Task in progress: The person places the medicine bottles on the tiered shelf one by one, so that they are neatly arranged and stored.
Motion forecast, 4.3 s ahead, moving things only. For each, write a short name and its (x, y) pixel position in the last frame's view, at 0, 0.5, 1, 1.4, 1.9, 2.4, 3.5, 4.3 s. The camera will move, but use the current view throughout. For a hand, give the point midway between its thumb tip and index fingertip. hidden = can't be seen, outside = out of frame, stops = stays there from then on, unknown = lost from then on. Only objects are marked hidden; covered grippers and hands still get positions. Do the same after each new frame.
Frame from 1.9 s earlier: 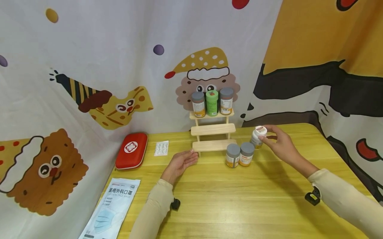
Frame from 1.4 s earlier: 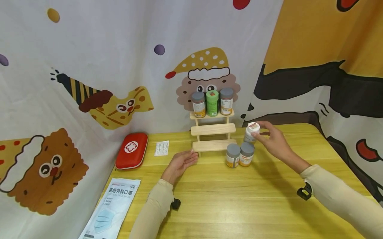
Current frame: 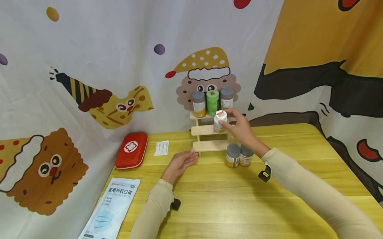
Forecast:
small white medicine bottle: (220, 121) (207, 121) (201, 122) stops
right hand: (222, 116) (210, 117) (202, 118) (202, 116) (202, 116) (206, 117) (241, 135) (246, 148)

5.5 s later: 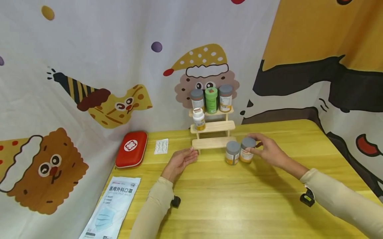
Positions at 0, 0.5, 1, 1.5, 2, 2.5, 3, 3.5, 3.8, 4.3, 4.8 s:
gray-capped bottle with orange and white label: (247, 150) (247, 137) (239, 125) (227, 118) (216, 117) stops
right hand: (248, 143) (247, 129) (239, 118) (227, 112) (216, 112) (213, 112) (215, 112) (214, 111) (215, 112) (222, 117) (231, 132)

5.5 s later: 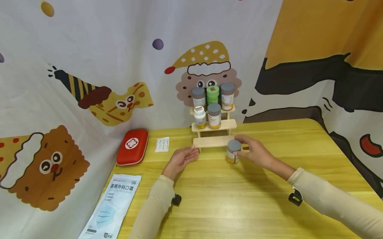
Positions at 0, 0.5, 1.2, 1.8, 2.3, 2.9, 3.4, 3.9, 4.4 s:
gray-capped bottle with orange and white label: (233, 151) (233, 152) (233, 152) (235, 144) (236, 129) (233, 117) (231, 116) stops
right hand: (236, 145) (235, 148) (235, 147) (238, 139) (240, 124) (237, 113) (233, 110) stops

